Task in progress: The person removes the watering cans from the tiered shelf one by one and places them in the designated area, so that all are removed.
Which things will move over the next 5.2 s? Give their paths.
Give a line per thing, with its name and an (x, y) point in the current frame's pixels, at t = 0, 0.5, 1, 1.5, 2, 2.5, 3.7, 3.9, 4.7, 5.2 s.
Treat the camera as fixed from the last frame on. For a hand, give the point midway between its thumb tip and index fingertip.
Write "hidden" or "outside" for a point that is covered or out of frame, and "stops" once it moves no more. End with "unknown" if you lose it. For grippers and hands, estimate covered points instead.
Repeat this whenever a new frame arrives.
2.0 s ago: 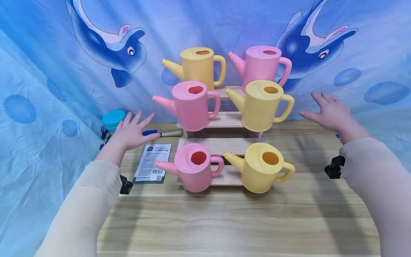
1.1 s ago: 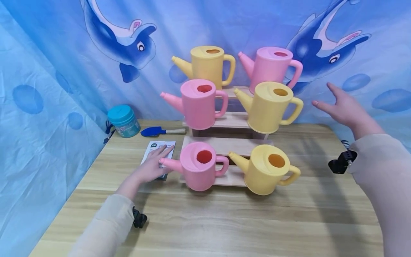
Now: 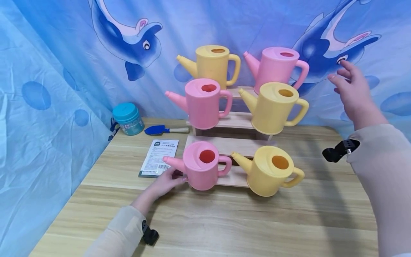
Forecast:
pink watering can: (277, 68) (277, 68) (277, 68) (283, 68) (311, 75) (319, 108) (295, 132) stops
right hand: (336, 66) (325, 53) (301, 51) (301, 53) (332, 59) (337, 97) (307, 126) (307, 126) (320, 65) (266, 37)

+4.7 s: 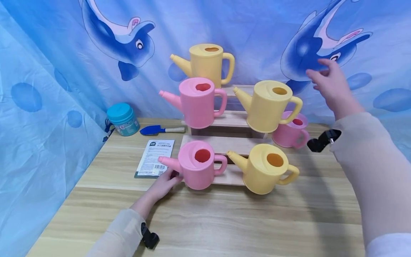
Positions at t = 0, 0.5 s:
right hand: (313, 63) (259, 36)

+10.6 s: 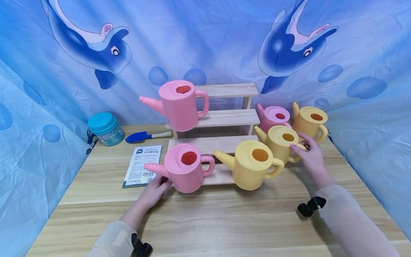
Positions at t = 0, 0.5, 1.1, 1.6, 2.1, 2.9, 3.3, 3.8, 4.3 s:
yellow watering can: (280, 143) (292, 144) stops
pink watering can: (179, 106) (179, 106) (179, 106) (179, 106) (179, 106) (185, 107) (200, 107) (222, 106) (245, 106)
right hand: (294, 139) (298, 136) (261, 98) (206, 95) (184, 87) (183, 88) (199, 90) (222, 90) (251, 87)

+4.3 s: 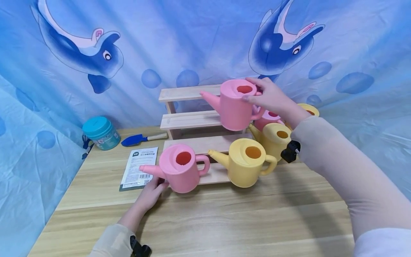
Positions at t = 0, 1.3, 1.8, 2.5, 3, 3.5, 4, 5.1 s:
pink watering can: (236, 105) (314, 119) (320, 133) (313, 144) (316, 142) stops
yellow watering can: (246, 163) (246, 163) (246, 163) (246, 163) (246, 163) (246, 163) (246, 163) (260, 161)
right hand: (242, 86) (332, 105) (338, 123) (327, 138) (327, 124) (283, 122) (252, 143) (261, 152)

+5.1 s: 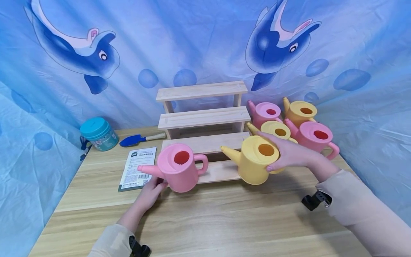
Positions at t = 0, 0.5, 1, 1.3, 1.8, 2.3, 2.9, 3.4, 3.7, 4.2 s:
yellow watering can: (258, 160) (283, 160) (292, 166) (286, 165) (290, 159) stops
right hand: (259, 150) (287, 151) (298, 159) (292, 158) (293, 152) (265, 136) (207, 141) (179, 153) (177, 159) (177, 158)

